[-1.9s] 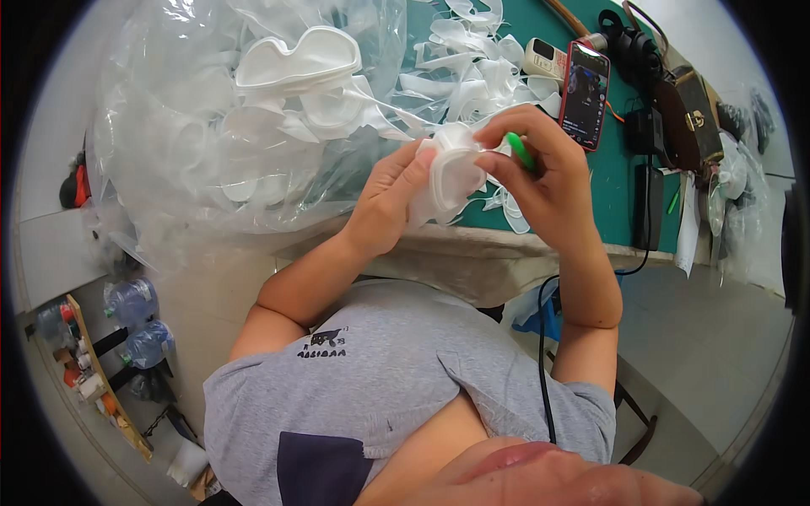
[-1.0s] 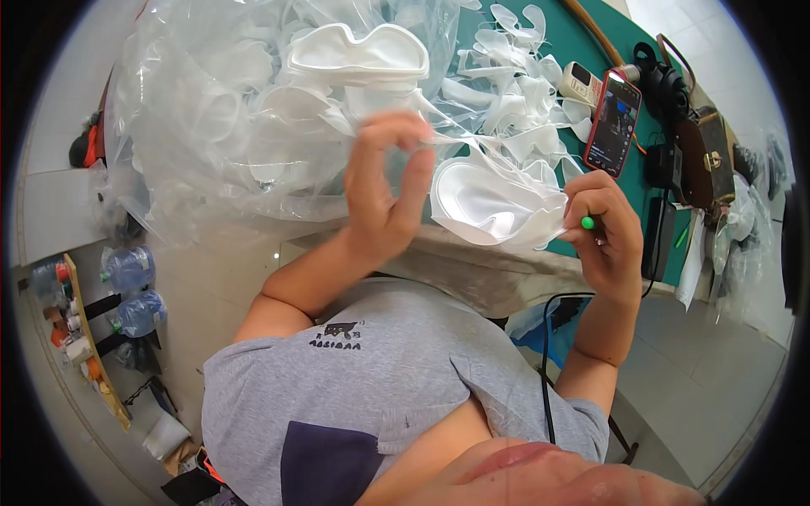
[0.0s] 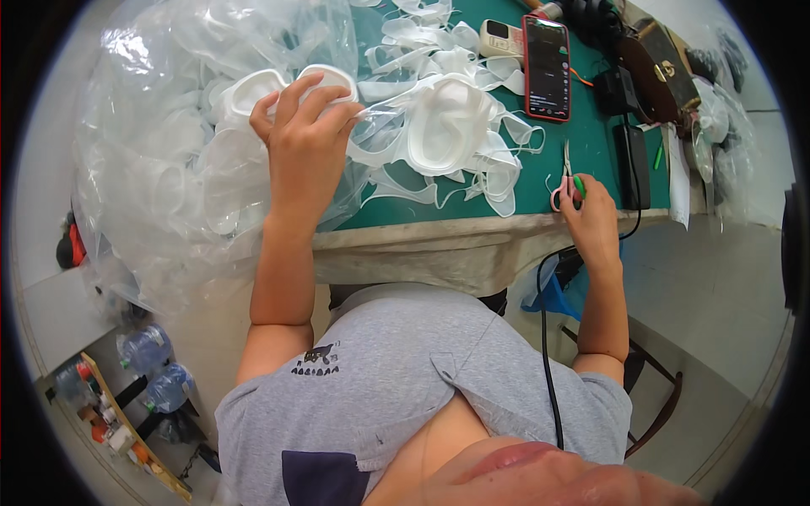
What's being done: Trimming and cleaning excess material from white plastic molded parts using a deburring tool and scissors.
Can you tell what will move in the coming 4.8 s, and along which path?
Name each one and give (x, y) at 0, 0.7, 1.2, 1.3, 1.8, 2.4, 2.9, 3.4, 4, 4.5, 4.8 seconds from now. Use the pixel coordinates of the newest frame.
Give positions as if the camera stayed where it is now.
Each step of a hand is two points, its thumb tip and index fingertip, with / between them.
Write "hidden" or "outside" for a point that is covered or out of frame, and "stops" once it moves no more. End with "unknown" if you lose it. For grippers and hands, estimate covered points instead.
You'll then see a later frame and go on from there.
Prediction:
green-handled deburring tool: (580, 188) (459, 170) (451, 134) (463, 141) (451, 214) (474, 186) (599, 175) (594, 169) (554, 149) (504, 128) (464, 114)
pink-handled scissors: (566, 182) (410, 144) (402, 139) (412, 142) (416, 204) (441, 187) (594, 179) (598, 162) stops
white molded goggle frame: (445, 123) (445, 123) (445, 123) (445, 123) (445, 123) (445, 123) (479, 38) outside stops
white molded goggle frame: (291, 92) (283, 95) (280, 95) (319, 90) (319, 90) (319, 90) (319, 90) (319, 90) (300, 102) (285, 122) (367, 173)
pile of white plastic scraps: (458, 108) (458, 108) (458, 108) (458, 108) (458, 108) (458, 108) (458, 108) (458, 108) (421, 72) (410, 12) (413, 9)
left hand: (353, 118)/(357, 113) (348, 125)/(351, 118) (345, 124)/(347, 115) (352, 127)/(354, 122) (361, 151)/(355, 156) (366, 163)/(364, 157) (457, 25)/(451, 16) (319, 59)/(303, 31) (247, 121)/(244, 100) (238, 141)/(228, 115) (320, 179)/(283, 123)
right hand: (571, 193)/(580, 179) (432, 126)/(414, 173) (421, 133)/(404, 161) (435, 134)/(414, 163) (429, 185)/(415, 225) (444, 200)/(432, 198) (584, 177)/(592, 177) (570, 168)/(578, 163) (421, 68)/(423, 60) outside (470, 125)/(446, 118)

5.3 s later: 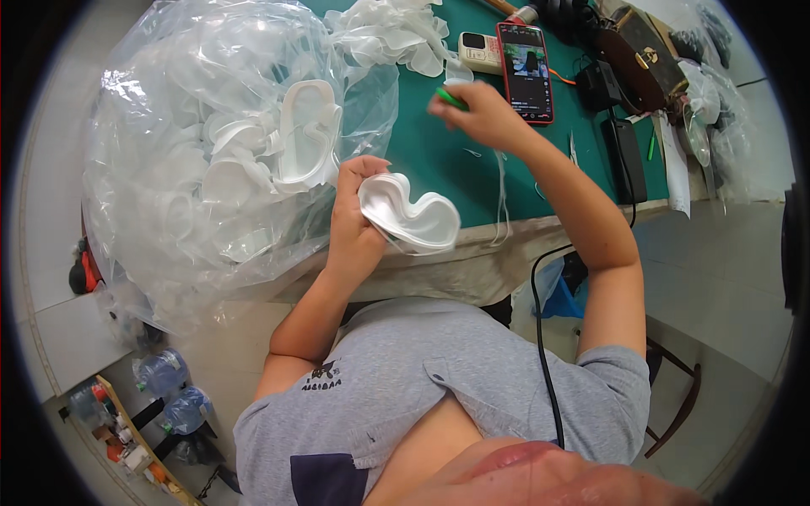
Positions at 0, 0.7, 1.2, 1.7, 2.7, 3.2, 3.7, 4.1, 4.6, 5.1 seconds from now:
green-handled deburring tool: (451, 100) (429, 77) (468, 114) (517, 171) (582, 100) (660, 119) (530, 90) (520, 150) (456, 203) (473, 214)
white molded goggle frame: (408, 215) (410, 225) (405, 195) (460, 173) (444, 167) (388, 138) (419, 159) (427, 166) (437, 211) (434, 206)
thin white plastic strip: hidden hidden hidden hidden (497, 113) (592, 127) hidden hidden hidden hidden
left hand: (398, 205)/(384, 172) (406, 218)/(403, 186) (396, 198)/(379, 139) (433, 193)/(437, 146) (386, 150)/(412, 145) (351, 144)/(373, 129) (406, 167)/(416, 152) (410, 172)/(418, 149) (406, 167)/(436, 164) (397, 169)/(437, 162)
right hand: (436, 105)/(440, 107) (419, 87)/(444, 93) (435, 6)/(438, 35) (485, 193)/(492, 187) (577, 98)/(572, 114) (626, 108)/(612, 106) (533, 50)/(499, 77) (481, 165)/(479, 173) (454, 180)/(437, 153) (467, 176)/(447, 151)

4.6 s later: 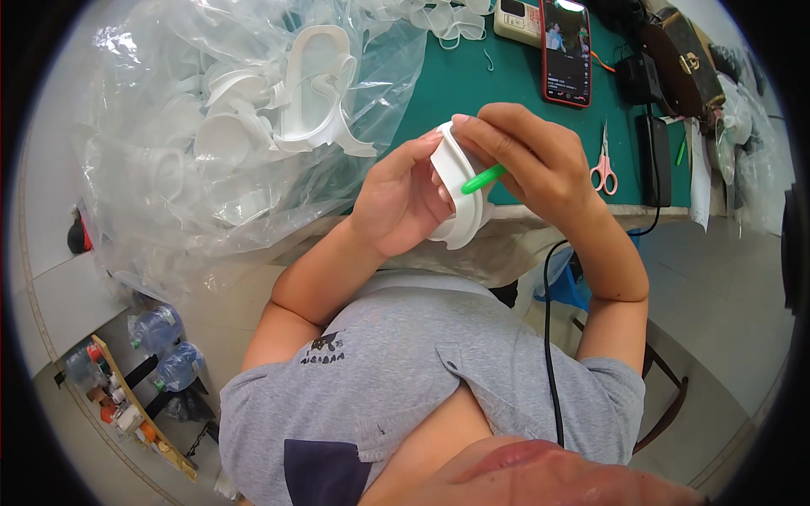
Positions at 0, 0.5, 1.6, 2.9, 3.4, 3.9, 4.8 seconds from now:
green-handled deburring tool: (483, 180) (501, 194) (507, 154) (675, 126) (623, 174) (620, 142) (560, 174)
white molded goggle frame: (458, 185) (455, 178) (465, 147) (512, 143) (491, 179) (443, 168) (482, 203)
translucent oval plastic membrane: hidden hidden hidden hidden (495, 167) (508, 144) hidden
left hand: (429, 132)/(464, 133) (419, 132)/(465, 130) (450, 148)/(464, 127) (450, 208)/(450, 176) (461, 171)/(484, 164) (430, 175)/(456, 144) (462, 192)/(456, 178)
right hand: (483, 153)/(468, 121) (498, 150)/(481, 119) (505, 155)/(495, 138) (652, 99)/(638, 86) (595, 175)/(572, 152) (599, 142)/(577, 135) (515, 174)/(534, 164)

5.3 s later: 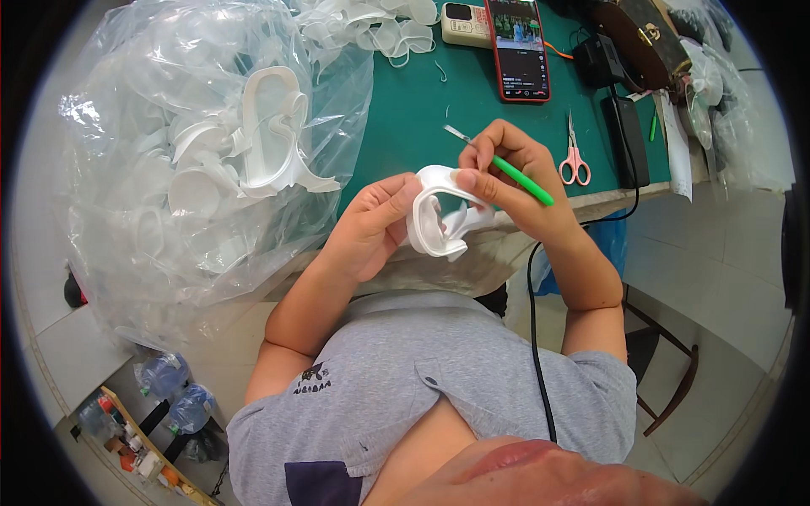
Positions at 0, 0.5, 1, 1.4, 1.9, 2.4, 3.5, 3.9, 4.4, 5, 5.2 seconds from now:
green-handled deburring tool: (509, 171) (492, 200) (549, 249) (529, 148) (536, 198) (542, 211) (578, 287) (622, 265) (441, 151) (456, 177) (459, 180)
white molded goggle frame: (445, 210) (432, 196) (373, 164) (373, 187) (420, 161) (429, 182) (556, 295) hidden hidden hidden hidden
white molded goggle frame: (272, 130) (272, 130) (272, 130) (272, 130) (272, 130) (272, 130) (265, 110) (212, 190) (360, 201) (403, 167) (413, 177)
translucent oval plastic membrane: hidden hidden (471, 268) (461, 101) stops
left hand: (409, 182)/(436, 191) (404, 173)/(422, 177) (319, 145)/(342, 153) (321, 192)/(371, 143) (322, 141)/(390, 98) (345, 185)/(418, 194) (241, 165)/(240, 162) (167, 274)/(167, 223) (294, 229)/(327, 228) (386, 191)/(385, 158) (416, 190)/(403, 163)
right hand: (464, 174)/(482, 168) (446, 197)/(443, 183) (508, 266)/(513, 251) (482, 128)/(482, 106) (500, 166)/(459, 190) (503, 201)/(494, 197) (570, 285)/(572, 284) (606, 244)/(597, 247) (396, 165)/(417, 156) (417, 184)/(453, 171) (423, 190)/(458, 169)

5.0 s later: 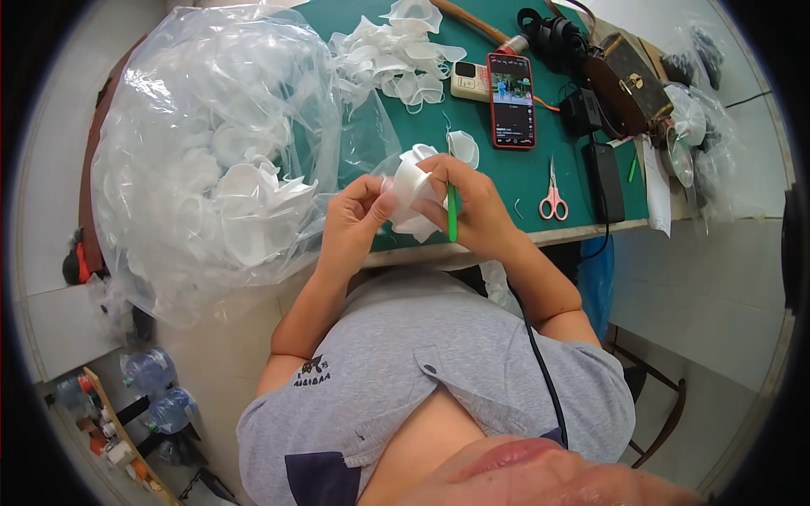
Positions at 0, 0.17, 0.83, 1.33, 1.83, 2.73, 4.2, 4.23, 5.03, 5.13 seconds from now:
green-handled deburring tool: (452, 202) (454, 206) (458, 195) (471, 161) (492, 162) (550, 194) (520, 198) stops
pink-handled scissors: (553, 196) (553, 196) (553, 196) (553, 196) (553, 196) hidden (491, 203) (491, 203) (489, 211) (489, 211)
white molded goggle frame: (413, 192) (420, 202) (374, 199) (404, 179) (424, 189) (426, 198) (427, 232) (427, 232) (426, 240) (427, 239)
left hand: (399, 208)/(400, 186) (422, 211)/(413, 190) (327, 180)/(327, 166) (393, 188)/(387, 165) (389, 197)/(402, 190) (392, 201)/(397, 197) (432, 193)/(437, 193) (432, 194)/(437, 193) (432, 206)/(437, 194) (433, 206)/(438, 195)
right hand: (422, 206)/(450, 197) (426, 212)/(454, 197) (431, 194)/(452, 187) (428, 160)/(464, 158) (450, 160)/(475, 159) (530, 163)/(520, 164) (520, 212)/(498, 191) (520, 213)/(498, 192) (524, 219)/(499, 205) (523, 219)/(498, 205)

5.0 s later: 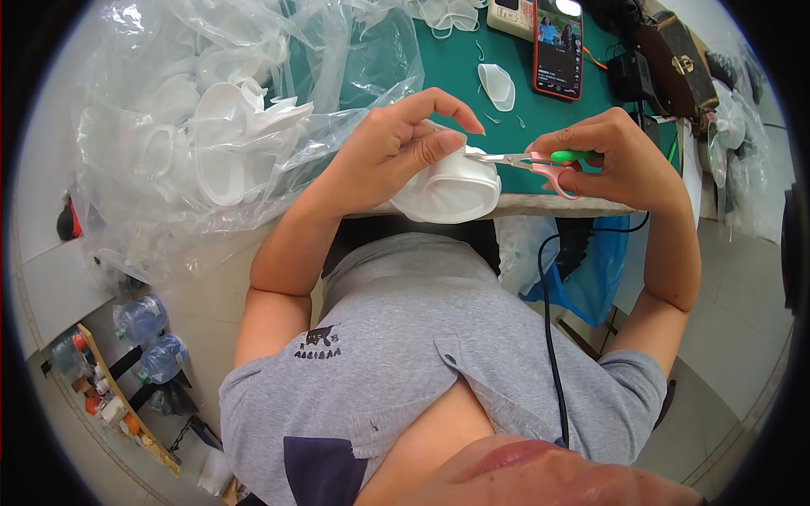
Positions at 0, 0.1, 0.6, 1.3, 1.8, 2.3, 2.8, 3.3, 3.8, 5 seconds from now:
green-handled deburring tool: (571, 157) (571, 157) (563, 155) (514, 113) (551, 102) (552, 77) (532, 162) (529, 164) (526, 165) (493, 111)
pink-handled scissors: (528, 161) (528, 161) (522, 162) (501, 129) (545, 98) (534, 77) (504, 156) (502, 156) (503, 157) (476, 124)
white molded goggle frame: (448, 185) (448, 184) (451, 187) (450, 182) (436, 154) (443, 180) (446, 171) (455, 162) stops
left hand: (461, 141)/(468, 128) (462, 141)/(469, 129) (465, 143)/(469, 132) (450, 139)/(451, 136) (370, 73)/(383, 79) (448, 151)/(450, 148) (443, 120)/(445, 121) (443, 114)/(442, 119) (444, 114)/(445, 117) (450, 138)/(441, 127)
right hand: (568, 178)/(541, 155) (567, 177)/(540, 155) (562, 174)/(535, 151) (477, 153)/(484, 114) (509, 125)/(519, 95) (503, 92)/(516, 64) (529, 171)/(515, 147) (542, 181)/(528, 153) (538, 182)/(522, 152) (467, 131)/(479, 111)

